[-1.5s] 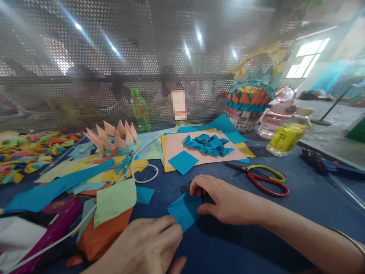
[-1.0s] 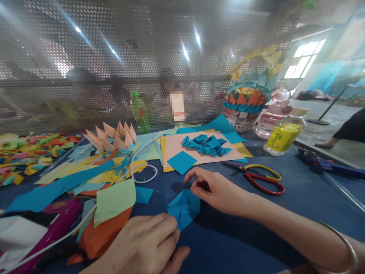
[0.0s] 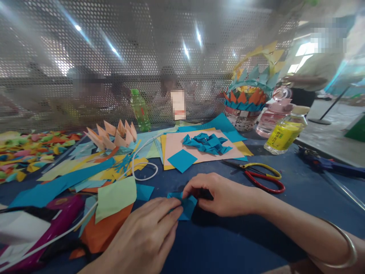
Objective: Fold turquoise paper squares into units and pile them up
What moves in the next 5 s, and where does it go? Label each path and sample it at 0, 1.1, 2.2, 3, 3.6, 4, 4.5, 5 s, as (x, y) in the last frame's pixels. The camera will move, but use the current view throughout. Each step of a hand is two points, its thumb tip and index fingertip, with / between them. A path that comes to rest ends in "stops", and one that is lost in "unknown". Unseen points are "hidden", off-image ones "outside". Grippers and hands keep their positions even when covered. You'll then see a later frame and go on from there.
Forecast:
folded turquoise paper square: (185, 205) (177, 205) (176, 203) (179, 204) (180, 205) (182, 204) (179, 193) (183, 196)
left hand: (171, 219)/(186, 211) (160, 230)/(174, 240) (164, 229)/(185, 222) (162, 227)/(178, 233) (161, 228)/(178, 236) (163, 215)/(180, 220) (174, 221)/(190, 220) (168, 214)/(184, 202)
right hand: (201, 201)/(185, 201) (186, 209)/(192, 209) (184, 207)/(190, 207) (192, 207)/(191, 196) (192, 212)/(190, 192) (188, 189)/(186, 191) (190, 198)/(187, 199) (194, 206)/(190, 207)

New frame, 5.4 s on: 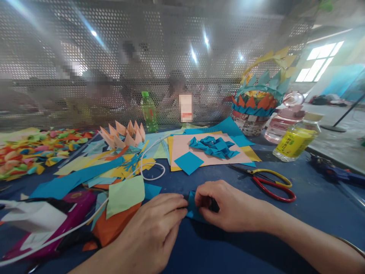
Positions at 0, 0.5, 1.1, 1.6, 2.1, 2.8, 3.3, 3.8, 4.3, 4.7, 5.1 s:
folded turquoise paper square: (193, 207) (190, 208) (191, 202) (189, 201) (190, 201) (192, 200) (192, 200) (191, 200) (192, 199) (195, 203) (192, 201)
left hand: (176, 217)/(191, 211) (177, 226)/(194, 221) (179, 221)/(195, 215) (176, 229)/(197, 228) (176, 227)/(197, 227) (171, 225)/(198, 220) (172, 227)/(198, 220) (177, 225)/(198, 224) (173, 226)/(200, 219) stops
right hand: (205, 210)/(201, 213) (199, 220)/(197, 220) (202, 205)/(199, 210) (203, 206)/(197, 209) (202, 207)/(196, 213) (201, 207)/(197, 213) (201, 208)/(199, 215) (205, 205)/(198, 214) (214, 203)/(200, 218) (204, 199)/(194, 202) (199, 204)/(198, 197)

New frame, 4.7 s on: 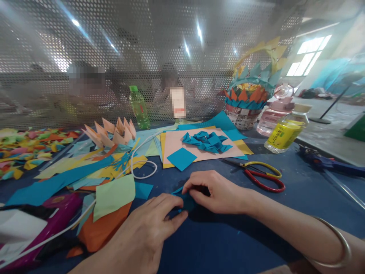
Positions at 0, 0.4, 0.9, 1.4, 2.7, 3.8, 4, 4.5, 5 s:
left hand: (161, 226)/(191, 216) (162, 224)/(190, 217) (164, 223)/(189, 222) (162, 220)/(188, 222) (167, 220)/(183, 218) (161, 222)/(187, 213) (158, 226)/(185, 213) (161, 221)/(183, 213) (164, 217)/(184, 214)
right hand: (195, 195)/(186, 198) (191, 200)/(190, 193) (202, 186)/(185, 193) (204, 190)/(188, 199) (195, 200)/(186, 206) (200, 201)/(192, 211) (204, 201)/(191, 213) (204, 202)/(195, 214) (207, 188)/(187, 198)

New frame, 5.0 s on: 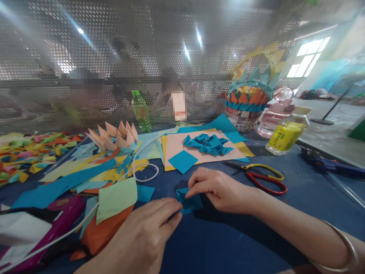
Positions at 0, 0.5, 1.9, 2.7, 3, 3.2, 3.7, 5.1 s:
left hand: (166, 220)/(186, 217) (159, 225)/(189, 210) (161, 228)/(189, 219) (160, 231)/(193, 215) (160, 233)/(191, 217) (160, 233)/(191, 217) (161, 230)/(190, 217) (158, 222)/(186, 213)
right hand: (208, 191)/(188, 201) (199, 197)/(195, 203) (205, 204)/(199, 214) (207, 205)/(200, 216) (210, 206)/(200, 218) (208, 207)/(202, 218) (209, 199)/(204, 210) (202, 199)/(194, 205)

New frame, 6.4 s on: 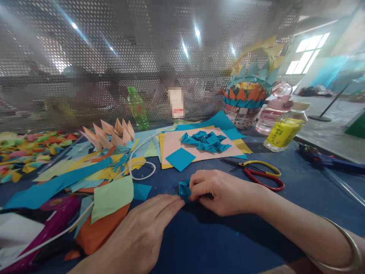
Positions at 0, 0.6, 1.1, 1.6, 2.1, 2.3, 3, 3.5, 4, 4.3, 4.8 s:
folded turquoise paper square: (184, 190) (186, 189) (187, 192) (190, 191) (183, 191) (178, 195) (182, 200) (178, 196) (178, 197) (177, 199) (175, 190)
left hand: (154, 221)/(183, 205) (157, 225)/(186, 207) (155, 226)/(182, 210) (156, 221)/(185, 208) (170, 200)/(174, 181) (167, 194)/(174, 196) (168, 205)/(175, 217) (173, 194)/(168, 206) (172, 196)/(172, 198) (175, 198)/(176, 199) (170, 193)/(171, 198)
right hand: (202, 197)/(193, 206) (203, 199)/(194, 208) (208, 197)/(202, 208) (197, 176)/(196, 181) (190, 188)/(194, 186) (187, 190)/(193, 189) (198, 202)/(195, 203) (186, 197)/(188, 194) (187, 198)/(187, 191) (188, 198)/(186, 193) (182, 189)/(181, 187)

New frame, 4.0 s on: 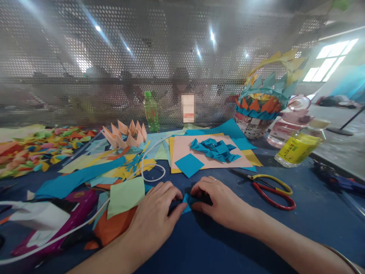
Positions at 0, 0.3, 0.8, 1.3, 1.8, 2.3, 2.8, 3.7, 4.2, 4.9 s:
folded turquoise paper square: (186, 203) (186, 205) (185, 197) (185, 197) (184, 202) (183, 205) (181, 200) (182, 211) (185, 203) (186, 198)
left hand: (182, 201)/(181, 204) (184, 204)/(185, 205) (180, 199)/(181, 204) (183, 200)/(177, 210) (183, 198)/(178, 207) (184, 200)/(178, 211) (180, 196)/(174, 206) (188, 205)/(181, 214) (186, 210)/(174, 222) (179, 203)/(168, 220)
right hand: (195, 205)/(195, 199) (196, 206)/(195, 201) (192, 196)/(190, 195) (193, 195)/(193, 201) (194, 197)/(192, 201) (193, 201)/(188, 204) (196, 198)/(188, 198) (191, 210)/(192, 214) (190, 206)/(194, 208) (193, 201)/(194, 202)

